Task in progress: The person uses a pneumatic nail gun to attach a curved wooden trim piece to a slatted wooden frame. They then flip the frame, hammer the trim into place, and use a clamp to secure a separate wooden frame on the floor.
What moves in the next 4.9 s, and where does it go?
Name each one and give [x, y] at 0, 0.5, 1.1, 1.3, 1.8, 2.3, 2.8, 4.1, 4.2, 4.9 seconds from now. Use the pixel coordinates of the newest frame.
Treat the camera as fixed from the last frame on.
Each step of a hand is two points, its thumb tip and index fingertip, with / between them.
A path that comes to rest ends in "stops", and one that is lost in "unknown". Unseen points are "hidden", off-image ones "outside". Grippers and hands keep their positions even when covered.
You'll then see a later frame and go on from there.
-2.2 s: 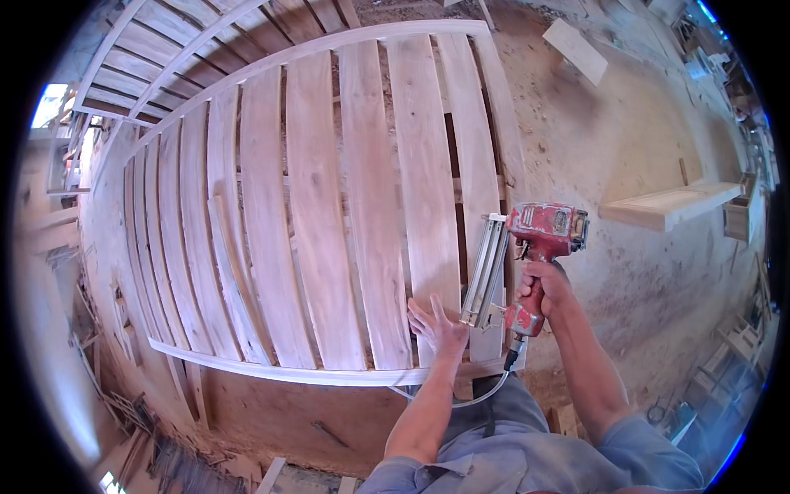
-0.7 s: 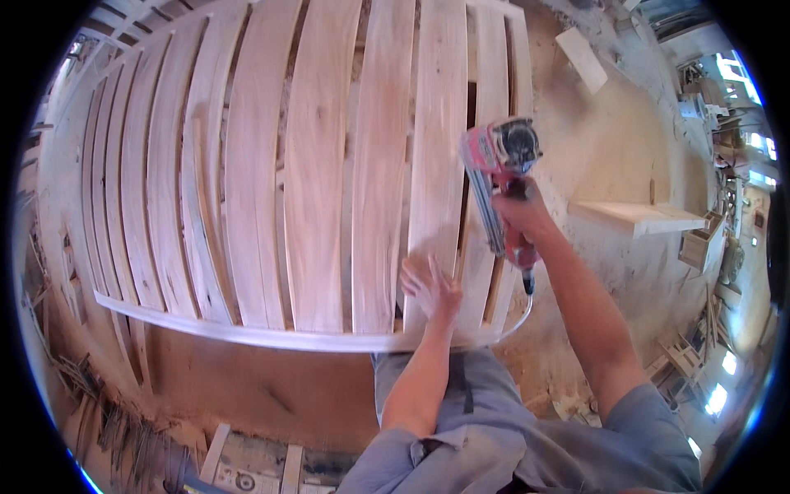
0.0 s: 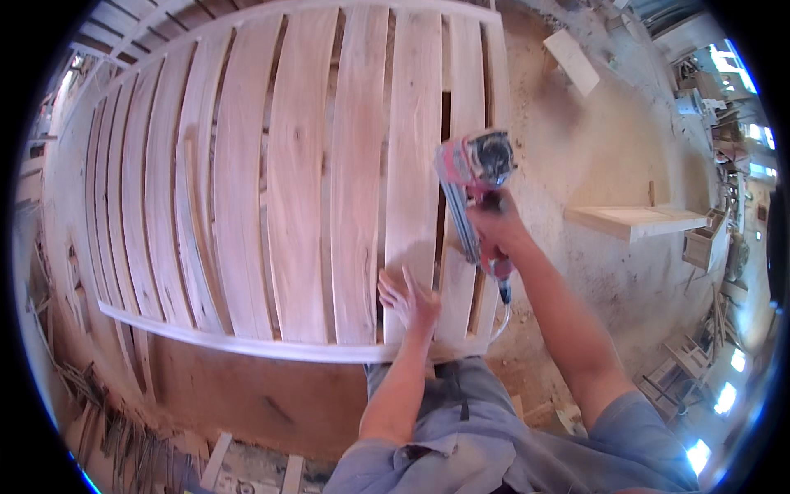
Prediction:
red pneumatic nail gun: [476, 191] [520, 275] [507, 372] [449, 383] [407, 394] [427, 386] [442, 380] [415, 380] [427, 382] [539, 310]
left hand: [427, 291]/[403, 263] [432, 271]/[404, 237] [410, 257]/[412, 213] [428, 244]/[409, 198] [433, 245]/[404, 197] [440, 249]/[406, 199] [441, 247]/[408, 199] [434, 254]/[405, 204] [437, 256]/[409, 205] [420, 155]/[399, 131]
right hand: [472, 204]/[476, 204] [512, 289]/[512, 278] [487, 392]/[486, 386] [451, 402]/[451, 388] [410, 414]/[415, 396] [409, 409]/[420, 391] [422, 398]/[432, 382] [403, 400]/[408, 387] [411, 401]/[420, 383] [534, 334]/[536, 316]

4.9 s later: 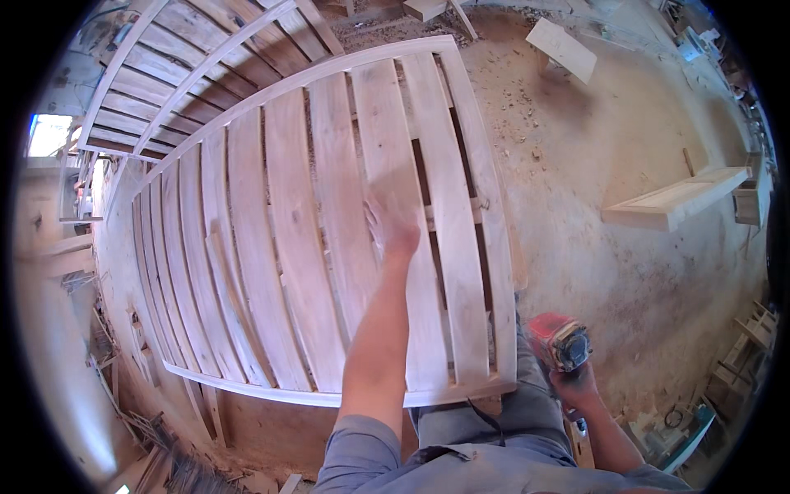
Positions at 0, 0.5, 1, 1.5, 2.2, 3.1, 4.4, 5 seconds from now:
red pneumatic nail gun: [558, 343] [593, 184] [433, 48] [411, 44] [378, 43] [511, 153] [471, 216] [566, 269]
left hand: [411, 210]/[386, 193] [412, 156]/[388, 139] [415, 158]/[394, 141] [420, 155]/[398, 139] [420, 152]/[400, 138] [405, 153]/[391, 139] [390, 271]/[363, 270] [385, 271]/[358, 269]
right hand: [553, 370]/[555, 350] [592, 208]/[590, 199] [453, 59]/[441, 59] [426, 53]/[427, 55] [396, 52]/[400, 51] [516, 175]/[520, 170] [484, 238]/[481, 238] [562, 292]/[562, 283]

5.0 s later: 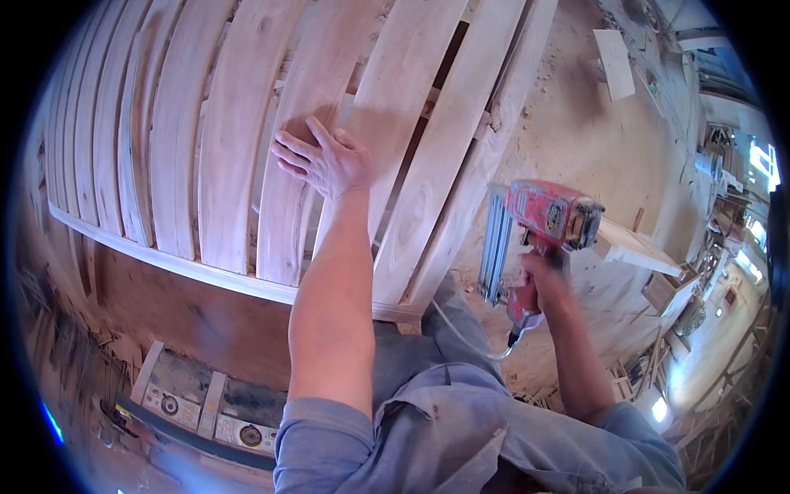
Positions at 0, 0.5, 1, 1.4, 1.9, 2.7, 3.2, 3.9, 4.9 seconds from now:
red pneumatic nail gun: [538, 237] [528, 295] [508, 296] [507, 265] [493, 277] [275, 339] [265, 282] [363, 240] [384, 246]
white air hose: [467, 341] [467, 341] [417, 386] [379, 416] [284, 472] outside outside [173, 426] [137, 397]
left hand: [339, 134]/[306, 118] [358, 251]/[346, 222] [413, 382]/[418, 362] [423, 430]/[419, 409] [382, 450]/[373, 439] [301, 481]/[299, 480] outside [269, 447]/[259, 437] [235, 426]/[230, 417]
right hand: [524, 257]/[525, 247] [520, 313]/[522, 312] [494, 339]/[497, 337] [510, 323]/[512, 330] [497, 319]/[495, 324] [306, 366]/[313, 371] [256, 380]/[246, 380] [297, 333]/[301, 331] [284, 336]/[284, 339]

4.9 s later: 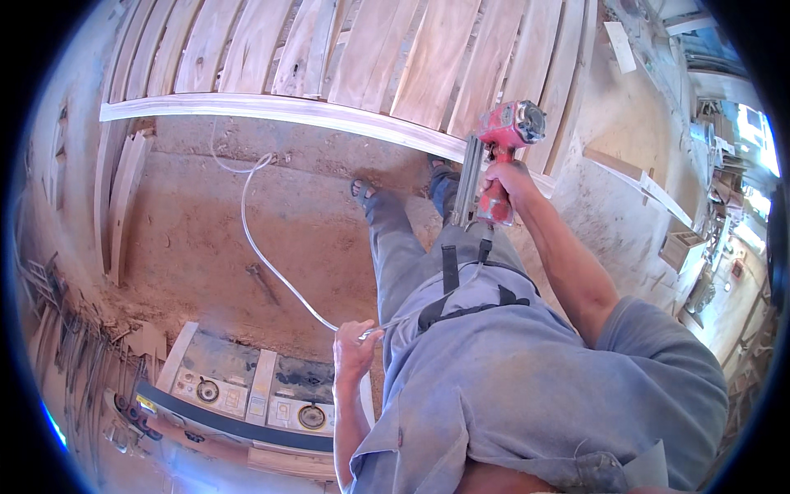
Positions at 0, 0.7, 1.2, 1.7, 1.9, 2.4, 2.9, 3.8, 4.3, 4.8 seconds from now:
red pneumatic nail gun: [499, 158] [490, 194] [313, 204] [257, 236] [260, 235] [235, 212] stops
long thin wooden strip: [331, 43] [331, 43] [331, 43] [331, 43] [331, 43] [331, 43] [331, 43] [379, 115] [521, 213] [442, 227]
white air hose: [269, 266] [256, 248] [195, 267] [208, 242] [219, 239] [201, 172] stops
left hand: [381, 334]/[370, 326] [317, 328]/[302, 311] [266, 330]/[259, 327] [242, 337]/[241, 330] [257, 336]/[260, 338] [284, 276]/[271, 265] [296, 176]/[287, 169] [383, 113]/[374, 110] [348, 106]/[337, 102] [232, 114]/[240, 124]
right hand: [489, 173]/[489, 177] [487, 186]/[482, 186] [404, 198]/[399, 200] [493, 219]/[483, 224] [488, 228]/[482, 227] [487, 223]/[486, 227] [474, 168]/[469, 163] [419, 134]/[419, 135] [500, 202]/[499, 202] [480, 194]/[463, 207]

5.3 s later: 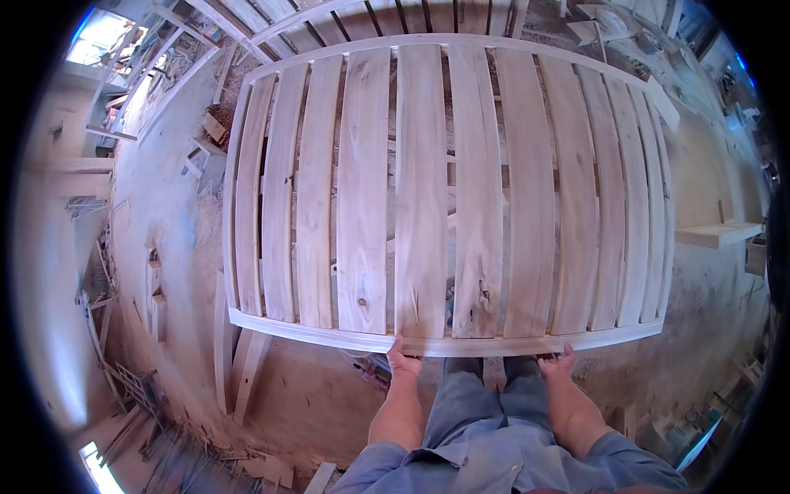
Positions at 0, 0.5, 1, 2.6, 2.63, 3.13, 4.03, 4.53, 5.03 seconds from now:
slatted wooden frame: [457, 191] [447, 215] [476, 238] [432, 242] [427, 240] [444, 175] [477, 137] [483, 118] [526, 115]
left hand: [398, 335]/[402, 332] [395, 348]/[395, 336] [363, 358]/[363, 336] [344, 318]/[348, 300] [345, 319]/[348, 301] [345, 253]/[322, 253] [351, 102]/[355, 103] [336, 56]/[341, 60] [337, 2]/[343, 17]
right hand: [567, 342]/[554, 341] [586, 335]/[578, 328] [625, 360]/[611, 339] [662, 357]/[649, 330] [662, 356]/[648, 329] [702, 299]/[682, 275] [639, 206]/[623, 196] [576, 198]/[569, 200] [603, 202]/[595, 199]

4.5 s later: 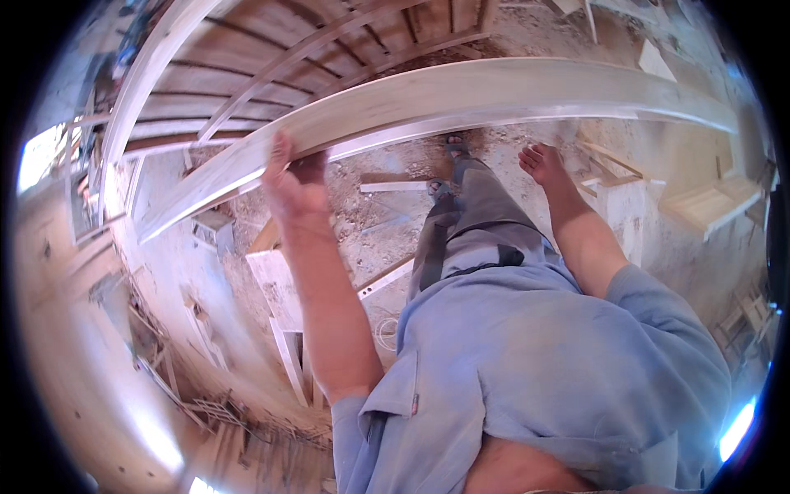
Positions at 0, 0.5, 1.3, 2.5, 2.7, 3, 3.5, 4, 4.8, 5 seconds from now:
slatted wooden frame: [426, 105] [482, 64] [408, 65] [347, 180] [355, 181] [368, 191] [384, 192] [437, 268] [449, 199] [462, 225]
left hand: [277, 135]/[283, 128] [258, 86]/[269, 87] [279, 61]/[288, 66] [243, 224]/[242, 215] [254, 253]/[254, 240] [265, 273]/[266, 258] [269, 275]/[271, 262] [259, 282]/[262, 269] [276, 291]/[260, 270] [303, 296]/[275, 281]
right hand: [536, 145]/[531, 148] [566, 140]/[557, 139] [670, 93]/[664, 86] [640, 148]/[632, 149] [638, 180]/[630, 179] [632, 208]/[623, 202] [623, 224]/[618, 215] [622, 243]/[634, 237] [405, 377]/[405, 371] [408, 390]/[410, 386]

